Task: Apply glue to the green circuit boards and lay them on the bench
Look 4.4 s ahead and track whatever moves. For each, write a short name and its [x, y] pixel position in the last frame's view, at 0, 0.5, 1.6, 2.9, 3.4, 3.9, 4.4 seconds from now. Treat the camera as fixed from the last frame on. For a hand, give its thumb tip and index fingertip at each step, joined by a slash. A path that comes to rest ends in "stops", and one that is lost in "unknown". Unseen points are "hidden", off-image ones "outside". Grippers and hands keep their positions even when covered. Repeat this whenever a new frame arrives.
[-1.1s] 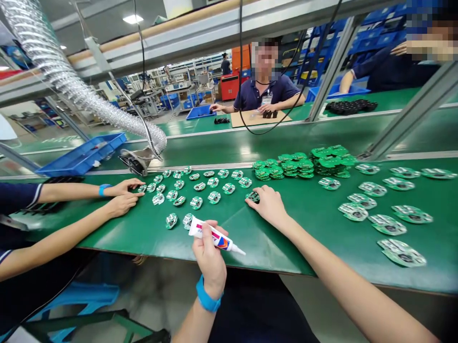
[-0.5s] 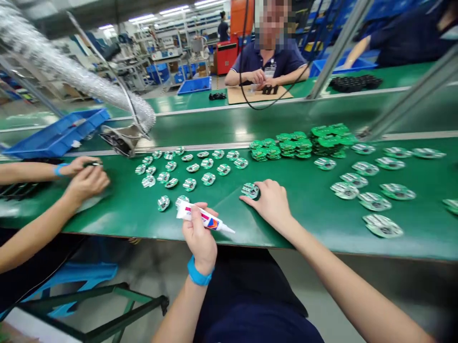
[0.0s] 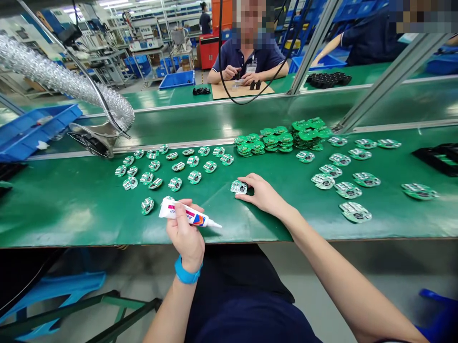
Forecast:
white glue tube: [189, 214] [190, 211] [198, 214] [200, 208] [214, 213] [209, 210] [229, 177]
round green circuit board: [239, 188] [235, 193] [224, 213] [228, 215] [232, 216] [236, 213] [425, 186]
left hand: [177, 201]/[188, 203] [173, 198]/[192, 198] [187, 206]/[198, 200] [195, 200]/[198, 196] [209, 206]/[213, 200] [197, 196]/[204, 194] [229, 171]/[229, 168]
right hand: [235, 194]/[234, 180] [235, 202]/[236, 190] [228, 225]/[221, 214] [234, 229]/[225, 210] [235, 229]/[226, 211] [238, 226]/[231, 204] [397, 192]/[420, 180]

